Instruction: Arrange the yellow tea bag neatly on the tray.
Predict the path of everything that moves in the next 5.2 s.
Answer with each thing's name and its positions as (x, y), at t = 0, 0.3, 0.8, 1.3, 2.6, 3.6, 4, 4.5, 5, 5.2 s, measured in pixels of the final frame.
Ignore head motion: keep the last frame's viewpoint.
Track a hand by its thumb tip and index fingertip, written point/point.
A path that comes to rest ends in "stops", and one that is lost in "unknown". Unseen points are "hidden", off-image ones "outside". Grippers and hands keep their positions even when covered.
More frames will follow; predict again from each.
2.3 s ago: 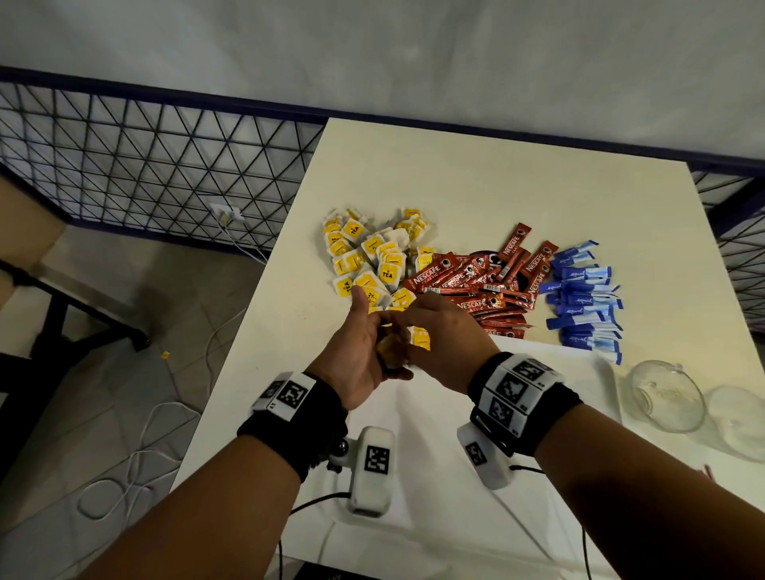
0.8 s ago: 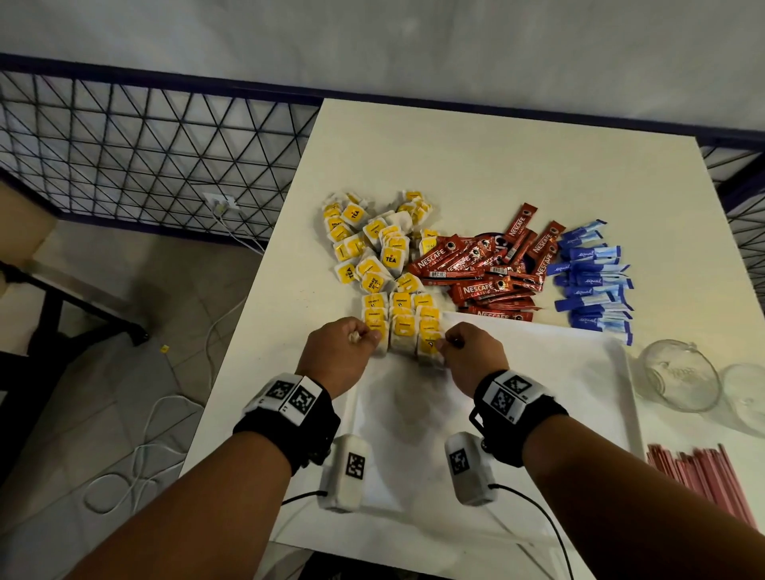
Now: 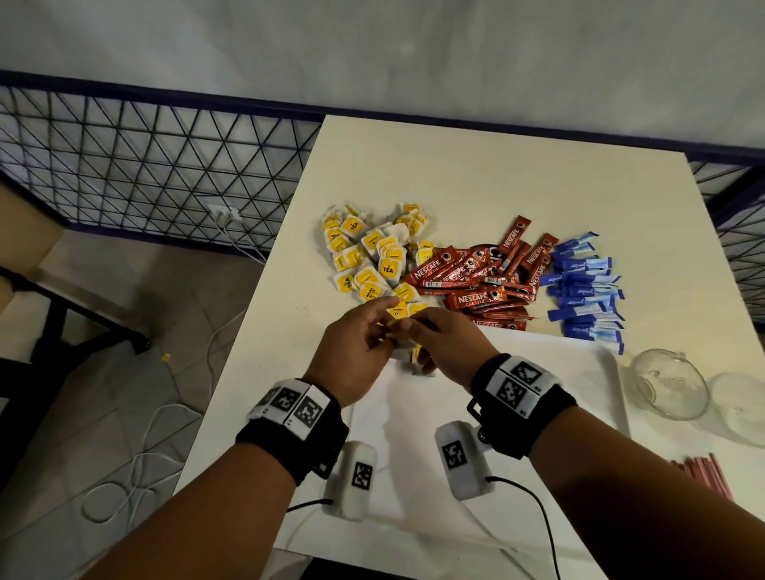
yellow tea bag: (394, 321) (398, 324) (398, 340) (401, 350) (397, 356) stops
bunch of yellow tea bags: (386, 264) (386, 264) (386, 264) (386, 264) hidden hidden (428, 342) (400, 358) (367, 367) (366, 357)
yellow tea bag: hidden hidden hidden hidden hidden hidden hidden hidden (388, 343) (396, 327)
left hand: (391, 339)/(398, 297) (389, 332)/(396, 292) (407, 346)/(401, 359) (396, 356)/(392, 367) unknown
right hand: (400, 318)/(403, 332) (404, 322)/(409, 334) (407, 332)/(414, 333) (429, 357)/(418, 352) unknown

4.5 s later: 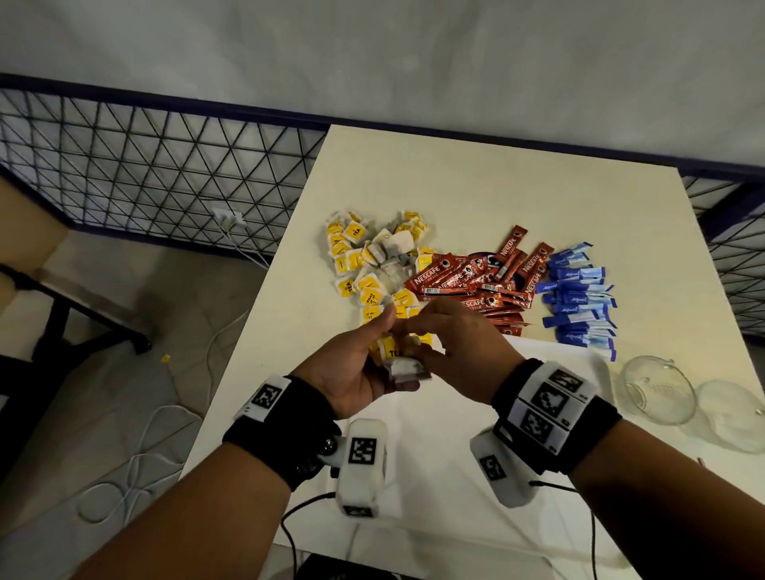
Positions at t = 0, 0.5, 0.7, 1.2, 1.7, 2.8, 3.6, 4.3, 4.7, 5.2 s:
bunch of yellow tea bags: (398, 358) (367, 364) (366, 355) hidden hidden hidden (384, 356) (360, 356) (349, 372) (347, 375)
yellow tea bag: hidden (387, 343) (395, 328) (366, 354) (371, 359) (370, 357) hidden hidden (369, 357) (369, 357)
yellow tea bag: hidden hidden hidden hidden hidden hidden hidden (416, 346) (419, 375) (419, 373)
left hand: (392, 305)/(421, 326) (374, 291)/(392, 325) (401, 328)/(390, 336) (366, 359)/(365, 363) (373, 367)/(360, 373) (366, 353)/(357, 342) (372, 299)/(405, 332) (374, 316)/(373, 337) (365, 330)/(362, 349) (363, 335)/(358, 353)
right hand: (408, 345)/(392, 328) (401, 334)/(405, 331) (406, 320)/(411, 317) (418, 354)/(414, 350) (422, 370)/(418, 362) (428, 358)/(432, 344) (395, 349)/(386, 328) (411, 341)/(419, 338) (417, 367)/(422, 361) (418, 364)/(419, 359)

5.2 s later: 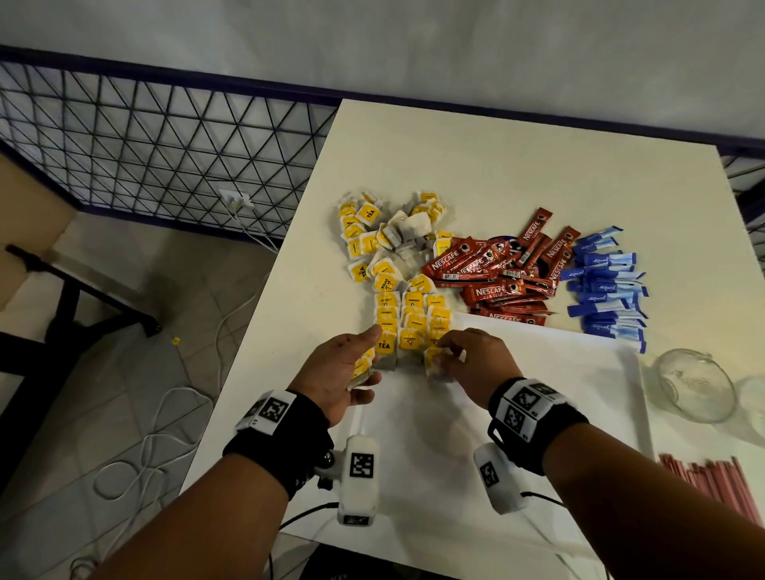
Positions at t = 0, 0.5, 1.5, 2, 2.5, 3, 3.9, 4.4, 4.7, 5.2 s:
bunch of yellow tea bags: (363, 365) (366, 366) (390, 361) (395, 358) (368, 353) (366, 355) hidden hidden hidden (355, 315)
yellow tea bag: hidden hidden hidden hidden (391, 343) (399, 343) (406, 362) stops
left hand: (380, 323)/(374, 342) (385, 325)/(379, 343) (379, 302)/(418, 335) (405, 311)/(420, 333) (376, 336)/(382, 325) (396, 353)/(388, 365) (389, 359)/(383, 354) (381, 355)/(377, 350) (383, 357)/(378, 348) (376, 316)/(371, 325)
right hand: (436, 353)/(437, 348) (437, 365)/(432, 349) (396, 359)/(385, 341) (407, 356)/(401, 349) (398, 330)/(410, 327) (398, 338)/(406, 332) (414, 345)/(418, 342) (415, 346)/(417, 341) (413, 345)/(419, 343) (413, 356)/(418, 340)

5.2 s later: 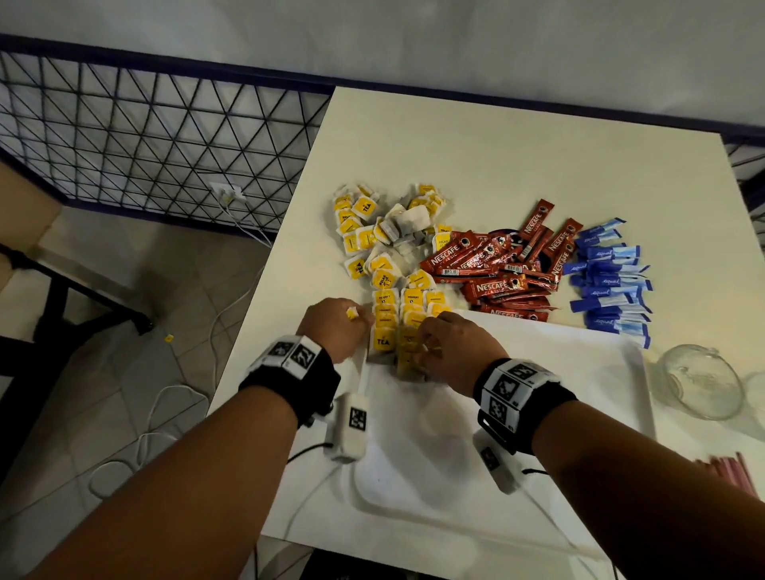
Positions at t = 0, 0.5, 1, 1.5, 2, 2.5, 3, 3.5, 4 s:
bunch of yellow tea bags: (353, 313) (363, 311) (360, 321) (357, 331) (353, 344) hidden hidden hidden hidden
yellow tea bag: hidden hidden hidden hidden (368, 359) (373, 345) (382, 352) (385, 357) hidden
left hand: (374, 314)/(369, 324) (396, 329)/(378, 315) (388, 355)/(387, 345) (384, 353)/(383, 344) (334, 297)/(387, 333) (356, 316)/(367, 331) (389, 355)/(363, 375) (383, 357)/(359, 374) (345, 304)/(392, 345)
right hand: (414, 355)/(418, 339) (420, 356)/(419, 338) (412, 357)/(409, 338) (413, 359)/(410, 341) (382, 337)/(375, 326) (374, 340)/(375, 332) (427, 354)/(429, 352) (435, 364)/(431, 359) (398, 336)/(392, 323)

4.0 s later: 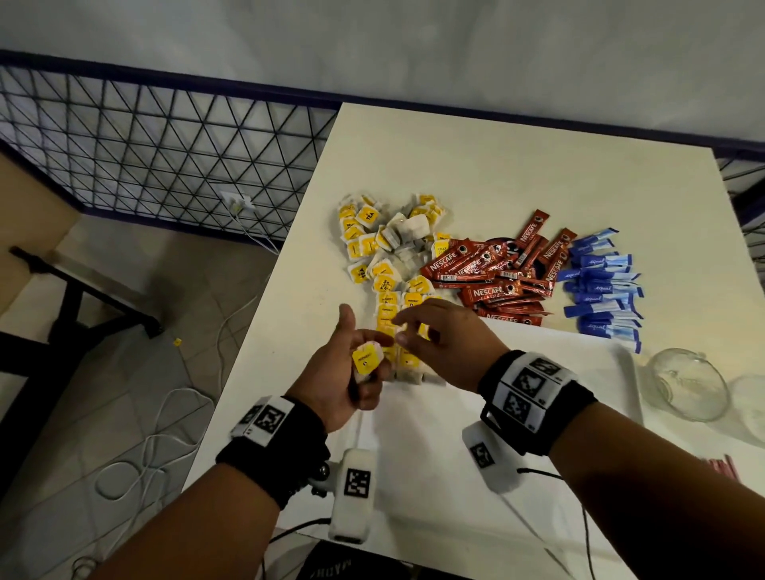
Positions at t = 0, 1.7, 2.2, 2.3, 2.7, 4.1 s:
yellow tea bag: (367, 360) (436, 375) (436, 374) (436, 380) stops
left hand: (347, 304)/(390, 343) (363, 373)/(357, 376) (364, 343)/(358, 347) (365, 310)/(357, 311) unknown
right hand: (396, 335)/(391, 323) (441, 368)/(452, 370) (439, 372)/(440, 363) (450, 386)/(457, 384) unknown

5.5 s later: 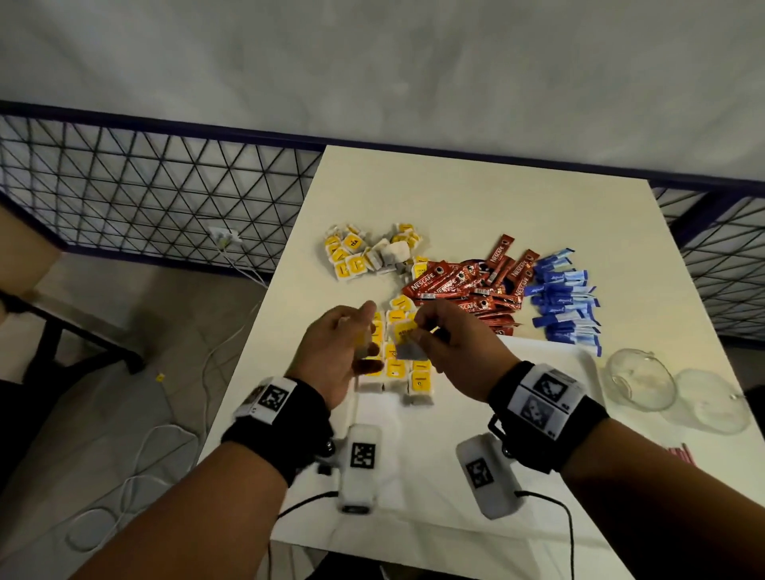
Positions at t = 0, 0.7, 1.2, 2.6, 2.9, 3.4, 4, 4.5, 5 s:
bunch of yellow tea bags: (368, 340) hidden hidden (360, 357) (349, 366) (341, 346) hidden hidden hidden
yellow tea bag: (409, 340) (398, 386) (398, 380) hidden (396, 384) stops
yellow tea bag: hidden hidden hidden hidden (360, 360) (357, 333) (367, 376) (369, 385) (371, 384)
left hand: (377, 305)/(371, 325) (392, 389)/(388, 400) (392, 381)/(385, 383) (344, 315)/(387, 333) (348, 318)/(360, 330) (384, 335)/(363, 322) (368, 375)/(359, 389) (368, 382)/(358, 387) (369, 384)/(371, 373)
right hand: (413, 332)/(416, 332) (437, 386)/(430, 382) (424, 387)/(416, 380) (366, 362)/(361, 363) (365, 337)/(359, 333) (383, 310)/(381, 305) (406, 353)/(410, 357) (429, 390)/(427, 377) (417, 398)/(412, 383)

